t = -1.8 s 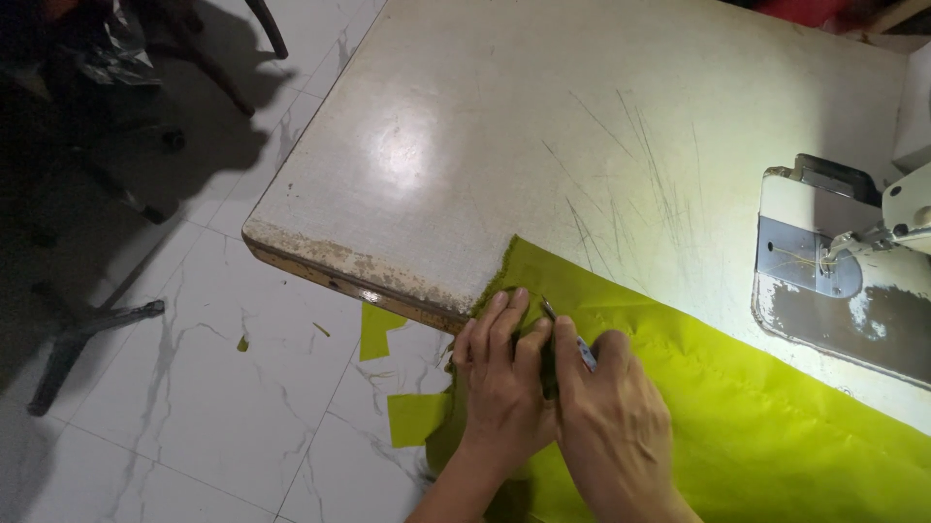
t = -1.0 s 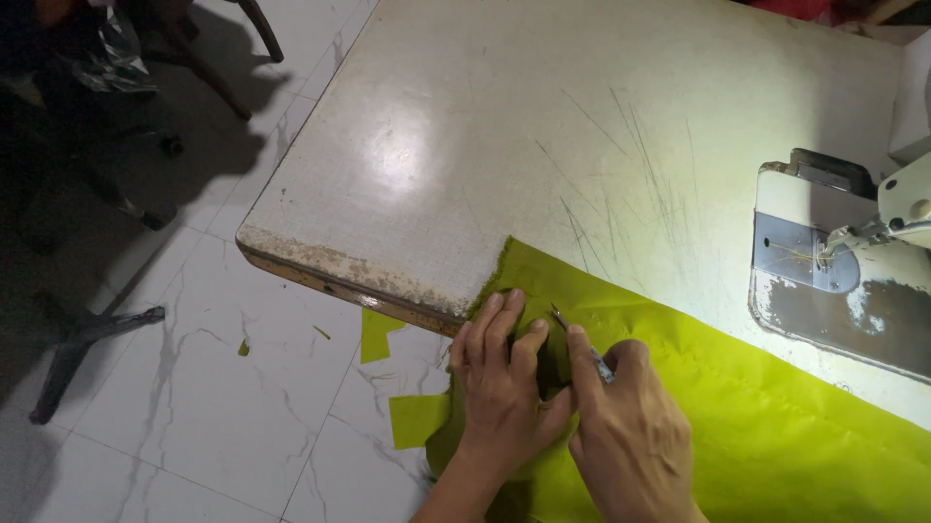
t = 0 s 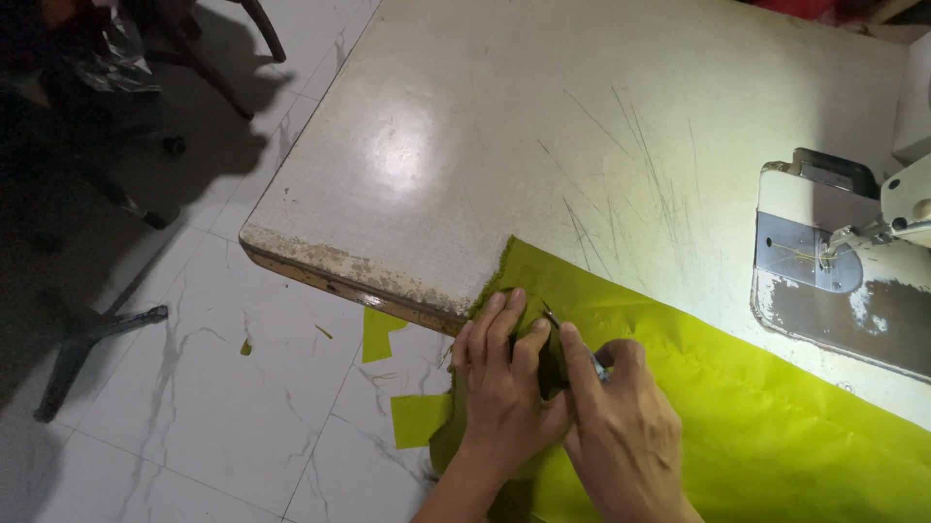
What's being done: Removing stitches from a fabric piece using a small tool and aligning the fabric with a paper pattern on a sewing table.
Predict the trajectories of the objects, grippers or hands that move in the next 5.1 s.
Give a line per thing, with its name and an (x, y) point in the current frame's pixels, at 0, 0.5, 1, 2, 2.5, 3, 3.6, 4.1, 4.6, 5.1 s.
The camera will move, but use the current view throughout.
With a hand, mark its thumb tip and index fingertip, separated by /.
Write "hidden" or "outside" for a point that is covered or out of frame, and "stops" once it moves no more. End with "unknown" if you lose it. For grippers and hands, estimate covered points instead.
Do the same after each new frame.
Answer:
plain green fabric piece: (713, 424) (716, 429) (620, 419) (524, 302) (473, 246) outside outside stops
red and white seam ripper: (595, 365) (583, 344) hidden hidden outside stops
left hand: (563, 368)/(545, 329) (559, 361)/(548, 324) (606, 357)/(582, 290) (570, 170)/(502, 96) (738, 182)/(683, 132) (848, 66)/outside (672, 287)/(643, 270) (688, 295)/(674, 241) (724, 282)/(697, 281) (727, 283)/(703, 283)
right hand: (574, 394)/(569, 329) (569, 370)/(567, 317) (773, 432)/(776, 344) outside outside outside (868, 413)/(877, 382) (769, 282)/(766, 270) (745, 268)/(744, 251) (740, 261)/(738, 269)

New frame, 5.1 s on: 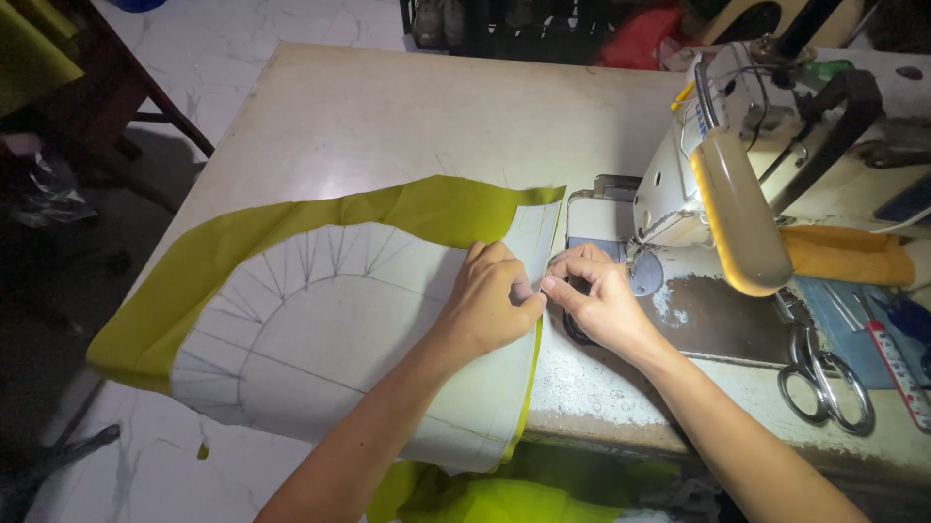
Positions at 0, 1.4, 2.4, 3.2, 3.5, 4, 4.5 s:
white pattern attached to green fabric: (356, 320) (351, 318) (356, 317) (359, 315) (354, 315) (360, 323) (382, 370)
left hand: (536, 303)/(518, 307) (514, 278)/(497, 291) (515, 257)/(495, 284) (508, 280)/(503, 296) (506, 273)/(490, 294) (540, 253)/(532, 278) (568, 346)/(570, 290)
right hand: (544, 282)/(546, 288) (539, 271)/(548, 291) (536, 263)/(538, 281) (536, 269)/(539, 273) (541, 268)/(542, 272) (537, 317)/(526, 311) (654, 344)/(643, 346)

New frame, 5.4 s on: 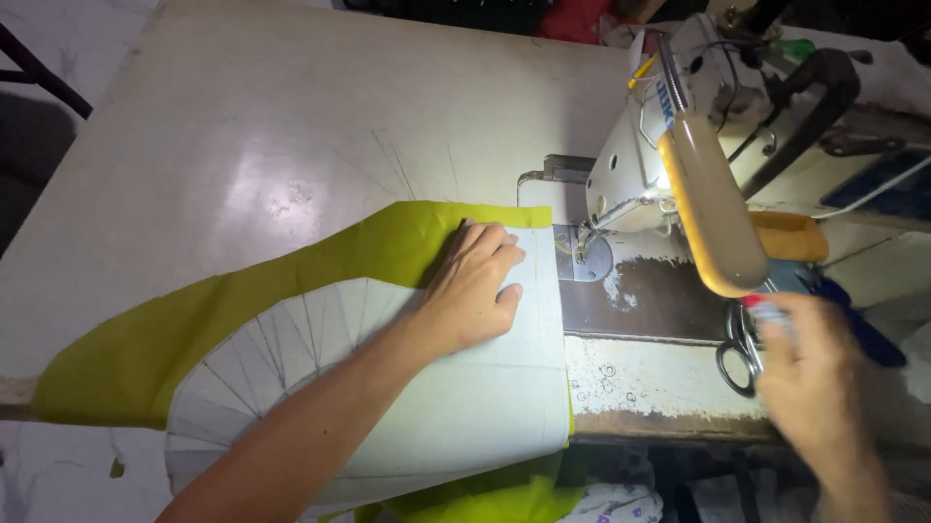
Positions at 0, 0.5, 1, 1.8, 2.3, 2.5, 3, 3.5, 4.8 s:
red and white seam ripper: (767, 312) (575, 303) (561, 286) (750, 321) (857, 341) stops
white pattern attached to green fabric: (342, 356) (334, 352) (332, 352) (342, 355) (343, 373) (341, 378) (344, 377) (344, 377) (360, 364)
left hand: (517, 288)/(523, 259) (510, 286)/(518, 254) (520, 298)/(521, 241) (527, 296)/(535, 253) (534, 355)/(545, 317) (534, 369)/(548, 331) (537, 369)/(550, 329) (538, 366)/(550, 328) (558, 321)/(561, 280)
right hand: (775, 324)/(768, 301) (592, 319)/(589, 302) (577, 288)/(579, 291) (738, 293)/(746, 305) (569, 299)/(557, 272) (578, 324)/(567, 302) (576, 329)/(583, 329) (589, 309)/(581, 288) (615, 283)/(611, 266)

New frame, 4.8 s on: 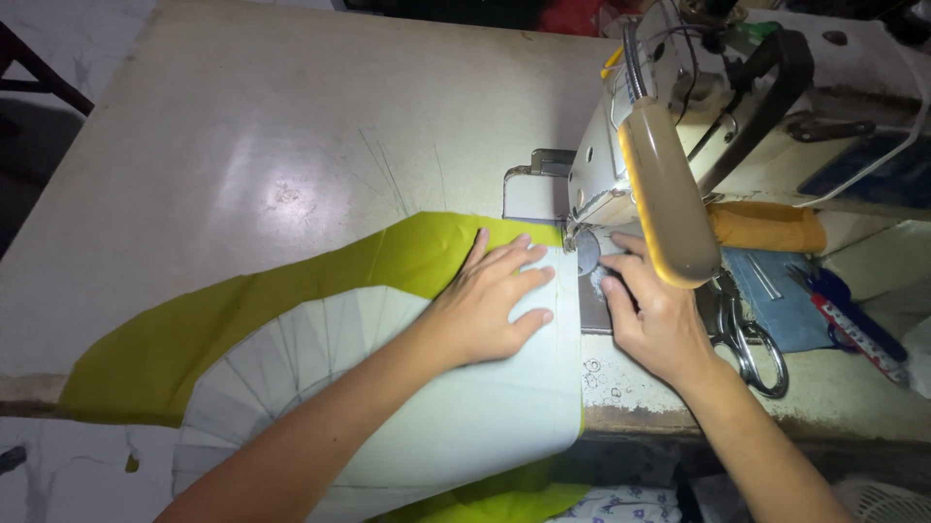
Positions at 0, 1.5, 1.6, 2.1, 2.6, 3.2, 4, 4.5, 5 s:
white pattern attached to green fabric: (349, 363) (392, 385) (394, 388) (386, 383) (383, 387) (384, 386) (380, 390) (400, 367) (386, 349)
left hand: (547, 319)/(551, 277) (491, 318)/(496, 270) (491, 316)/(498, 269) (488, 317)/(497, 270) (488, 319)/(495, 271) (492, 318)/(497, 270) (487, 322)/(498, 273) (572, 304)/(553, 301) (524, 306)/(559, 284)
right hand: (605, 279)/(601, 262) outside outside (606, 275)/(596, 294) (574, 275)/(579, 283) (579, 288)/(579, 296) (621, 501)/(598, 506) (580, 458)/(547, 379) (598, 289)/(585, 280)

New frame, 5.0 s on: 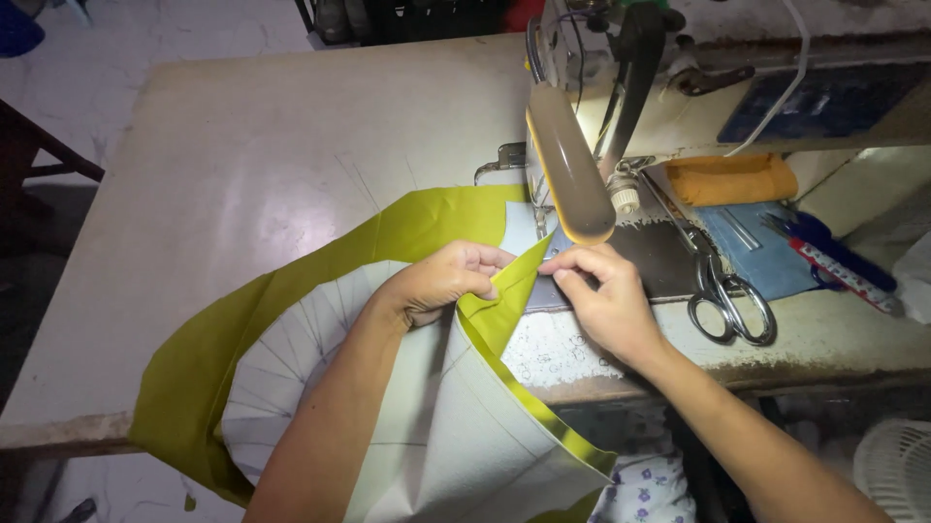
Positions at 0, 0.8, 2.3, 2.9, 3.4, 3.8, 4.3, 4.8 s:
white pattern attached to green fabric: (371, 356) (366, 361) (361, 372) (359, 376) stops
left hand: (493, 298)/(526, 272) (493, 292)/(523, 271) (526, 352)/(538, 349) (519, 351)/(535, 348) (513, 342)/(526, 344) (512, 343)/(526, 346) (496, 305)/(507, 302) (496, 307)/(514, 307)
right hand: (558, 271)/(544, 264) (545, 269)/(539, 273) (568, 303)/(563, 306) (539, 288)/(544, 294) (545, 305)/(532, 289) (558, 299)/(563, 309) (550, 305)/(549, 312) (604, 489)/(629, 504)

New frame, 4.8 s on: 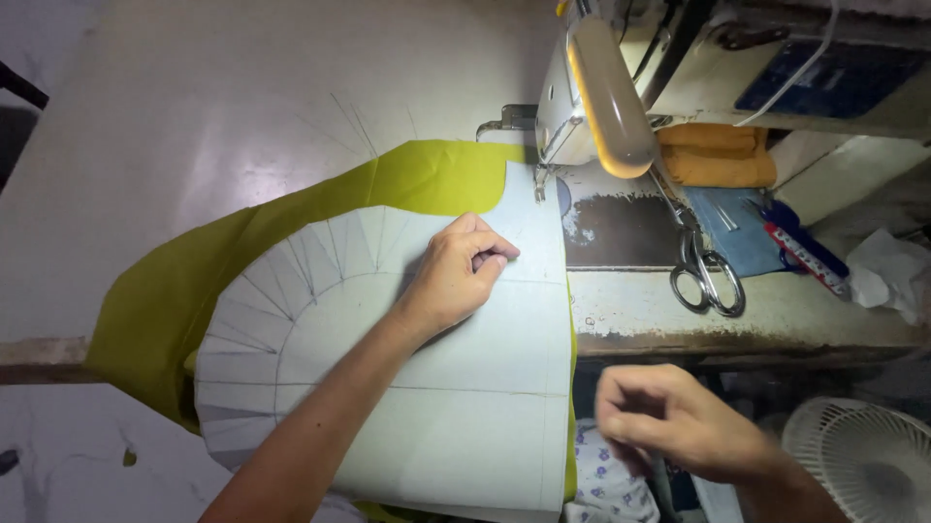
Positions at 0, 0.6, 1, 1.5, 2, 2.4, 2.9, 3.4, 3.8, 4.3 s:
white pattern attached to green fabric: (356, 320) (375, 323) (371, 307) (353, 314) (350, 313) (348, 314) (375, 320) (363, 316) stops
left hand: (499, 256)/(516, 257) (562, 235)/(522, 297) (490, 285)/(510, 277) (493, 287)/(522, 276) (489, 280)/(516, 267) (487, 267)/(509, 261) (522, 304)/(539, 301) (512, 342)/(545, 331) (509, 341)/(542, 332) (514, 339)/(528, 338)
right hand: (596, 425)/(618, 438) (568, 450)/(545, 350) (540, 335)/(500, 324) (561, 268)/(543, 265) (546, 261)/(539, 265) (591, 309)/(585, 313) (565, 417)/(543, 397) (565, 291)/(554, 293) (566, 295)/(563, 299) (554, 286)/(559, 292)

